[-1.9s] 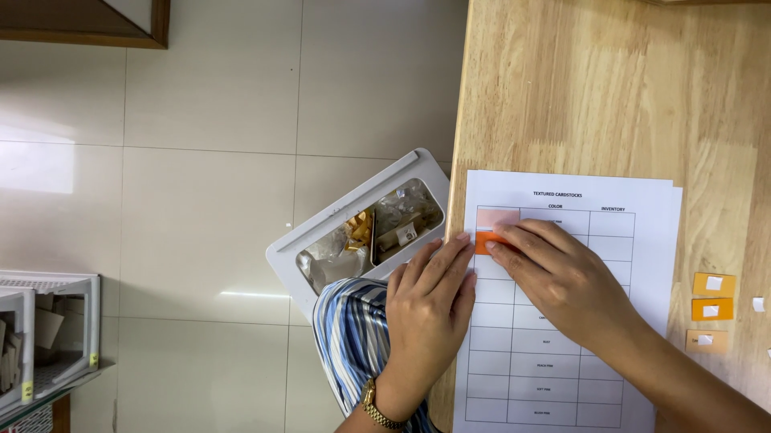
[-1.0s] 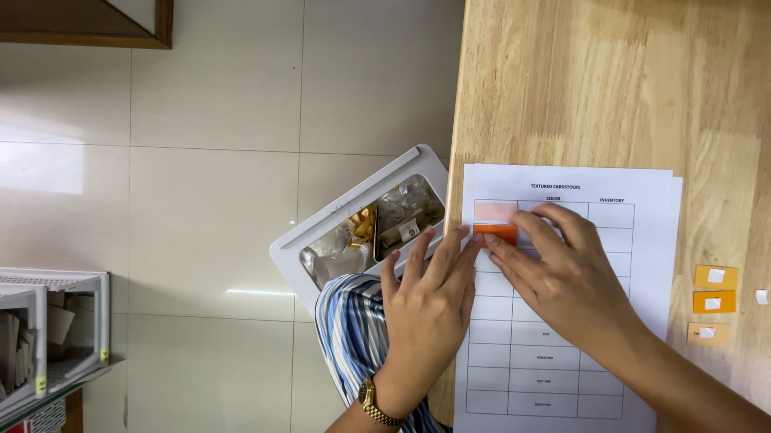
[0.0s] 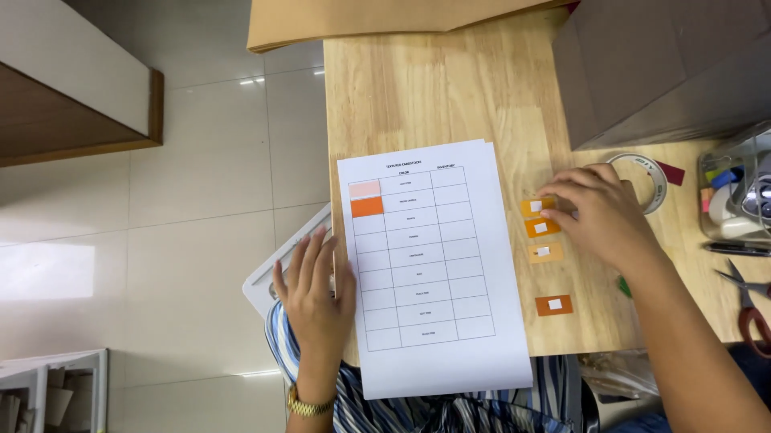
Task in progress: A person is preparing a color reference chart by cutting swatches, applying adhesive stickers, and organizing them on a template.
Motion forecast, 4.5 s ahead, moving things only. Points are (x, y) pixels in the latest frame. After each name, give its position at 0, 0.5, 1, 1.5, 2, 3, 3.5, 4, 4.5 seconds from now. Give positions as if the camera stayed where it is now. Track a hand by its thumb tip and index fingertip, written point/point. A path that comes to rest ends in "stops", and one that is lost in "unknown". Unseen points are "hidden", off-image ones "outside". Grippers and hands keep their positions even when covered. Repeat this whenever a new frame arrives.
golden yellow cardstock swatch: (537, 207) (536, 204) (538, 200) (520, 319) (506, 329) (502, 303) (490, 308) (496, 310) (495, 314)
left hand: (342, 265)/(336, 242) (305, 349)/(288, 326) (333, 343)/(318, 317) (501, 334)/(497, 333) (495, 333)/(497, 352) (497, 323)/(504, 311) (494, 327)/(491, 318) (502, 332)/(499, 317) (501, 334)/(497, 329)
right hand: (543, 213)/(541, 198) (542, 208)/(543, 203) (542, 204)/(539, 196) (507, 330)/(507, 317) (516, 328)/(494, 342) (507, 310)/(504, 300) (503, 314)/(497, 301) (510, 312)/(501, 304) (505, 318)/(504, 316)

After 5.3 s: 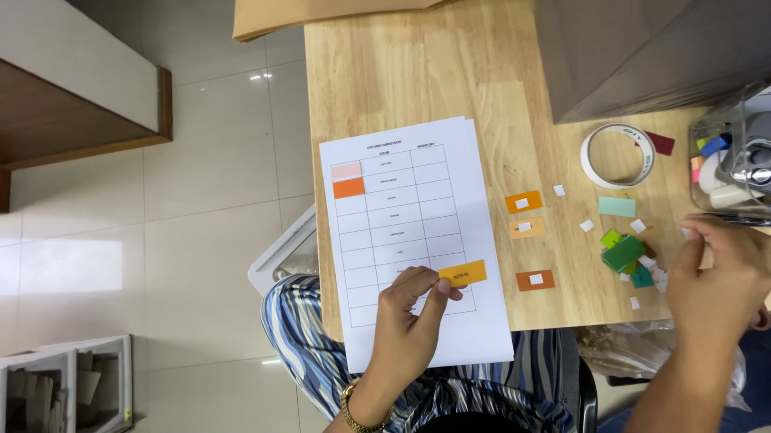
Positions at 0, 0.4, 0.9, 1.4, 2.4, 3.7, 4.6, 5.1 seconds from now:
golden yellow cardstock swatch: (463, 274) (470, 293) (407, 295) (382, 294) (361, 206) stops
left hand: (444, 279)/(461, 299) (448, 288)/(466, 311) (411, 275)/(426, 285) (378, 263)/(390, 279) (333, 221)/(329, 203) (332, 220)/(333, 198) (327, 230)/(320, 213) (299, 321)/(284, 299)
right hand: (699, 238)/(682, 222) (477, 312)/(482, 282) (406, 284)/(396, 277) (373, 282)/(363, 277) (360, 203)/(352, 200) (351, 208)/(346, 199) (538, 201)/(536, 180) (548, 206)/(548, 197)

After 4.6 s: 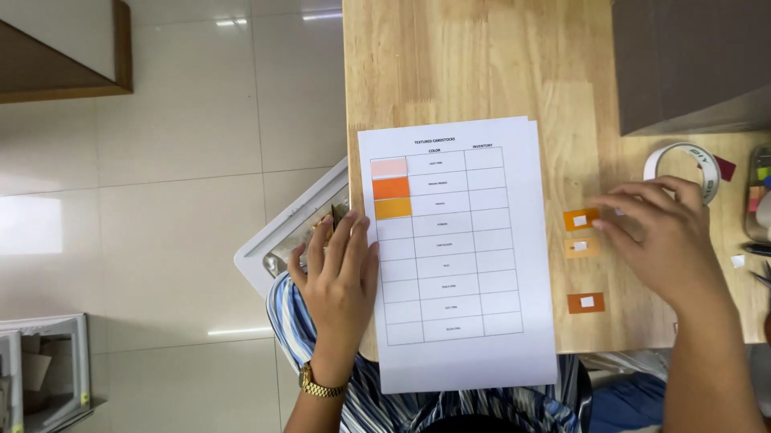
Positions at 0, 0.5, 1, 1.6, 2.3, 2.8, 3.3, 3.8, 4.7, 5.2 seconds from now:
bright orange cardstock swatch: (581, 219) (577, 216) (583, 232) (567, 343) (549, 334) (550, 336) (549, 341) (554, 342) (551, 341) (522, 344)
white tape backing square: hidden hidden hidden hidden hidden hidden hidden hidden (652, 360) (767, 278)
left hand: (370, 242)/(363, 222) (331, 341)/(316, 318) (418, 344)/(409, 317) (550, 360)/(548, 365) (549, 356)/(552, 351) (558, 361)/(565, 336) (561, 365)/(559, 356) (570, 369)/(567, 351) (548, 362)/(550, 361) (514, 361)/(522, 371)
right hand: (594, 221)/(595, 198) (593, 223)/(592, 212) (600, 246)/(599, 242) (547, 352)/(564, 306) (559, 345)/(563, 332) (558, 342)/(563, 331) (566, 348)/(558, 338) (567, 352)/(562, 338) (606, 333)/(600, 333) (756, 299)/(742, 282)

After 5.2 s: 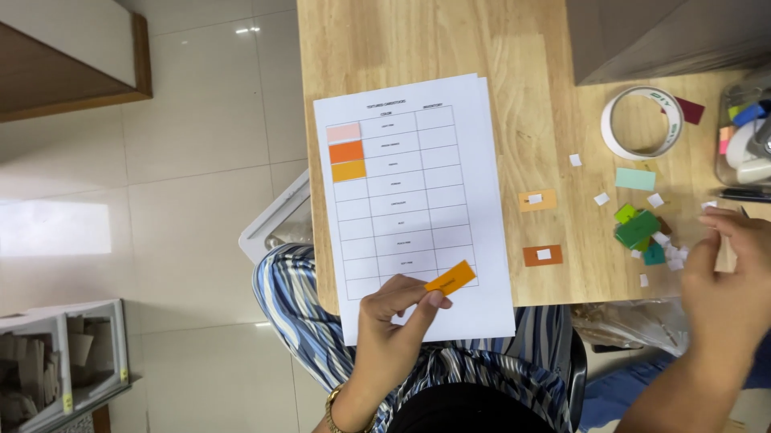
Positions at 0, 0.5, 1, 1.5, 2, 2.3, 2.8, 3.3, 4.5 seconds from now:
bright orange cardstock swatch: (451, 280) (473, 305) (387, 201) (327, 175) (328, 175) (329, 176) (330, 176) (341, 178) (364, 189)
white tape backing square: (708, 208) (728, 224) stops
left hand: (438, 294)/(451, 306) (462, 309)/(473, 330) (325, 225)/(326, 196) (334, 213)/(324, 187) (331, 212)/(325, 187) (332, 214)/(327, 187) (333, 220)/(333, 184) (336, 218)/(337, 185) (316, 298)/(294, 271)
right hand: (714, 238)/(699, 221) (484, 319)/(486, 302) (407, 217)/(397, 205) (347, 189)/(342, 184) (349, 189)/(343, 185) (349, 190)/(345, 186) (351, 189)/(341, 184) (368, 192)/(360, 186) (551, 216)/(557, 206)

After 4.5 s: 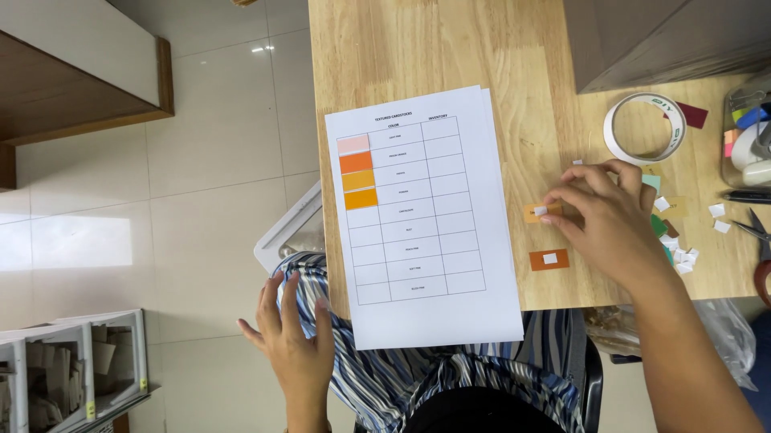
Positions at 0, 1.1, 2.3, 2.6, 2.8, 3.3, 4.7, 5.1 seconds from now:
pale peach cardstock swatch: (542, 212) (611, 282) (512, 305) (501, 298) stops
left hand: (320, 302)/(299, 277) (445, 309)/(448, 284) (506, 320)/(512, 307) (499, 311)/(508, 295) (499, 315)/(505, 298) (499, 314)/(504, 300) (496, 311)/(503, 297) (495, 309)/(501, 296)
right hand: (545, 221)/(552, 211) (623, 302)/(623, 306) (513, 306)/(518, 297) (508, 302)/(508, 290) (509, 302)/(507, 292) stops

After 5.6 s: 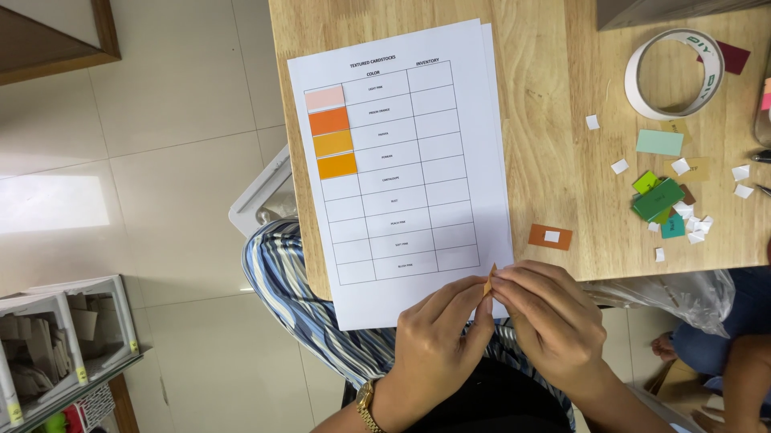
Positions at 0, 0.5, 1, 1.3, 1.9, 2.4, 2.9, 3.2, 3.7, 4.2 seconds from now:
pale peach cardstock swatch: (490, 281) (489, 286) (491, 278) (478, 280) (460, 290) (375, 198) (328, 181) (328, 182) (328, 183) (339, 182)
white tape backing square: hidden hidden hidden (658, 161) (638, 155) hidden hidden hidden hidden hidden
left hand: (488, 297)/(488, 289) (489, 298)/(496, 284) (485, 289)/(494, 280) (458, 283)/(468, 275) (442, 281)/(464, 292) (337, 242)/(341, 222) (325, 212)/(318, 195) (322, 212)/(317, 195) (324, 213)/(318, 195) (331, 217)/(324, 186)
right hand: (499, 285)/(497, 279) (502, 287)/(499, 280) (495, 280)/(503, 282) (673, 170)/(667, 169) (461, 307)/(470, 272) (385, 210)/(377, 194) (337, 190)/(326, 179) (338, 188)/(326, 180) (340, 190)/(325, 180) (343, 194)/(332, 179)

